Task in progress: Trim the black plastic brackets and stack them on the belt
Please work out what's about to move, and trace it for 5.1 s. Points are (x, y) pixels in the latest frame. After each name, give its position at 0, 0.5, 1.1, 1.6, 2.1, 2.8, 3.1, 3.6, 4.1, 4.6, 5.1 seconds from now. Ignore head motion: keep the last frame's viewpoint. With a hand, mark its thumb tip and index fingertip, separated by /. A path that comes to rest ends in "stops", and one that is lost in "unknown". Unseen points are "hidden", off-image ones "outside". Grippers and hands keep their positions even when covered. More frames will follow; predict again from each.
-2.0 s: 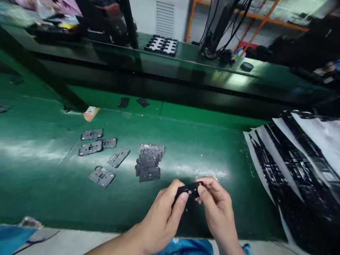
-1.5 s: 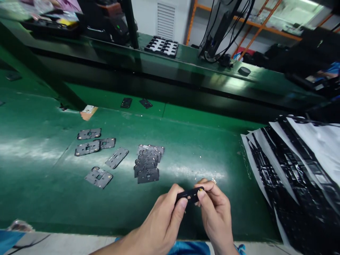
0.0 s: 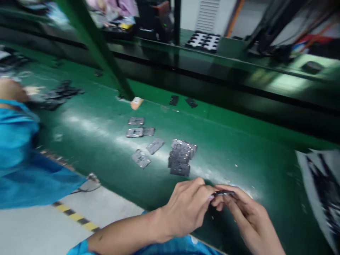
black plastic bracket: (222, 193) (184, 171) (190, 176) (108, 114) (104, 109) stops
black plastic bracket: (192, 103) (192, 103) (192, 103) (192, 103) (192, 103) (208, 103) (210, 105) (218, 103) (228, 101) (227, 186) (228, 213)
black plastic bracket: (135, 132) (135, 132) (135, 132) (135, 132) (134, 132) (130, 138) (133, 143) (136, 141) (139, 138) (141, 136) (141, 136)
black plastic bracket: (148, 132) (148, 132) (148, 132) (148, 132) (148, 132) (148, 132) (148, 132) (148, 132) (157, 127) stops
left hand: (208, 197)/(214, 199) (181, 165)/(177, 177) (189, 178)/(185, 190) (108, 113)/(103, 113) (134, 136)/(136, 128) (130, 144)/(132, 137) (130, 147)/(134, 145) (132, 139)/(132, 137) (155, 126)/(157, 125) (180, 169)/(184, 159) (217, 211)/(220, 212)
right hand: (223, 195)/(215, 190) (211, 180)/(206, 171) (199, 166)/(196, 175) (211, 149)/(211, 150) (206, 110)/(213, 106) (209, 110)/(215, 108) (213, 109)/(217, 107) (211, 105)/(216, 102) (221, 108)/(223, 108) (222, 185)/(218, 175) (234, 219)/(234, 217)

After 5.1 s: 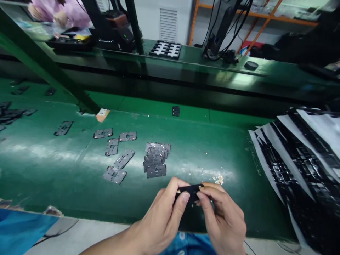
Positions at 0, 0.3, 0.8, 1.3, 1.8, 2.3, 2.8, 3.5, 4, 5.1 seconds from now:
left hand: (185, 195)/(190, 196) (188, 197)/(193, 200) (189, 192)/(193, 199) (188, 192)/(191, 202) (190, 193)/(193, 204) (191, 192)/(193, 204) (192, 192)/(195, 203) (192, 194)/(197, 203) (194, 194)/(197, 204) (180, 180)/(181, 196)
right hand: (202, 198)/(199, 196) (204, 200)/(202, 194) (204, 197)/(200, 195) (207, 195)/(203, 192) (209, 197)/(204, 194) (209, 197)/(204, 194) (210, 197)/(205, 196) (211, 197)/(205, 197) (212, 198)/(207, 194) (198, 194)/(194, 196)

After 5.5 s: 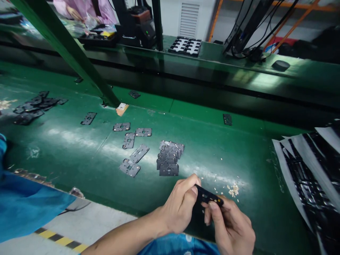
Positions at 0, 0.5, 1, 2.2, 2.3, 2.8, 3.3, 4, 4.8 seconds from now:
black plastic bracket: (209, 197) (212, 195) (212, 185) (213, 195) (213, 196) (208, 195) (203, 196) (201, 192) (170, 184)
left hand: (196, 183)/(194, 199) (200, 197)/(201, 203) (205, 183)/(202, 197) (201, 192)/(199, 208) (202, 193)/(199, 209) (199, 185)/(193, 202) (197, 178)/(188, 195) (193, 183)/(188, 200) (164, 181)/(168, 182)
right hand: (212, 204)/(207, 203) (220, 199)/(216, 201) (220, 190)/(211, 197) (224, 193)/(213, 192) (224, 192)/(213, 193) (217, 194)/(211, 193) (213, 202)/(208, 193) (210, 186)/(203, 187) (205, 191)/(198, 188)

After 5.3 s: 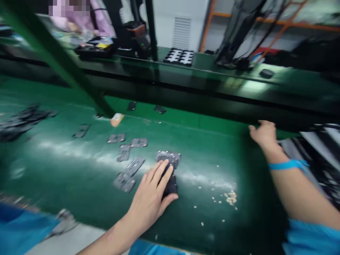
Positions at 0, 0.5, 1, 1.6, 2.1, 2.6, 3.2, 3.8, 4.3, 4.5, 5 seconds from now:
black plastic bracket: (170, 184) (174, 174) (186, 155) (182, 165) stops
black plastic bracket: (247, 131) (253, 129) (256, 127) (236, 147) hidden (224, 219) (219, 215) (208, 206) (209, 201) (204, 203) (195, 208)
left hand: (172, 189)/(170, 167) (178, 170)/(181, 150) (191, 158)/(187, 138) (183, 169)/(187, 148) (200, 196)/(202, 196) (201, 203)/(198, 213) (202, 206)/(194, 223) (201, 203)/(194, 218) (202, 201)/(193, 215) (200, 196)/(193, 212) (190, 190)/(187, 210)
right hand: (246, 120)/(246, 118) (253, 127)/(256, 125) (249, 125)/(248, 125) (228, 142)/(227, 141) (208, 217)/(205, 228) (210, 207)/(214, 198) (214, 211)/(212, 206) (214, 207)/(210, 205) (217, 211)/(215, 208) (213, 208)/(215, 201) (208, 214)/(208, 209)

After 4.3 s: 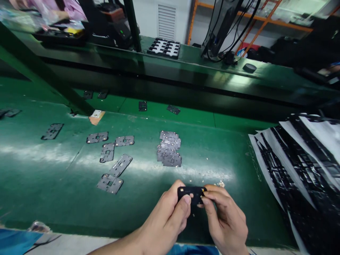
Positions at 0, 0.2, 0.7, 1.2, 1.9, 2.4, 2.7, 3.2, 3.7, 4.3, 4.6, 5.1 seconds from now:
black plastic bracket: (192, 195) (192, 194) (188, 195) (187, 196) (198, 191) (192, 189) (193, 191) (194, 195) (190, 195) (189, 196) (187, 198) (185, 189)
left hand: (191, 193)/(183, 207) (189, 189)/(183, 204) (180, 184)/(178, 203) (178, 186)/(176, 204) (182, 206)/(181, 212) (189, 191)/(188, 209) (188, 193)/(183, 208) (187, 196)/(185, 210) (180, 186)/(179, 204) (179, 183)/(176, 201) (180, 182)/(173, 199) (177, 180)/(175, 197)
right hand: (207, 200)/(204, 198) (203, 198)/(205, 191) (198, 204)/(198, 200) (198, 205)/(198, 203) (208, 195)/(210, 188) (203, 188)/(200, 182) (203, 186)/(200, 186) (204, 188)/(204, 196) (199, 192)/(200, 197) (198, 197)/(198, 200) (194, 203)/(195, 202) (191, 188)/(189, 186)

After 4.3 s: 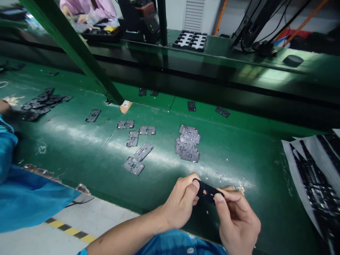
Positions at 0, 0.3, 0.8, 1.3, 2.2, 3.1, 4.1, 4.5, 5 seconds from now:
black plastic bracket: (208, 193) (205, 194) (203, 185) (207, 185) (188, 154) (189, 158) stops
black plastic bracket: (223, 112) (223, 112) (223, 112) (223, 112) (223, 112) (252, 114) (219, 167) (201, 196) (224, 188)
black plastic bracket: (192, 106) (192, 106) (192, 106) (192, 106) (192, 106) (211, 113) (107, 147) (111, 148) (111, 148)
left hand: (200, 177)/(194, 195) (199, 177)/(191, 192) (197, 175)/(193, 190) (203, 179)/(198, 188) (182, 156)/(182, 153) (214, 118)/(214, 107) (113, 143)/(114, 134) (197, 194)/(192, 195) (212, 191)/(201, 195)
right hand: (217, 196)/(217, 199) (212, 201)/(214, 200) (210, 185)/(207, 183) (215, 184)/(211, 183) (239, 135)/(237, 133) (244, 127)/(252, 128) unknown

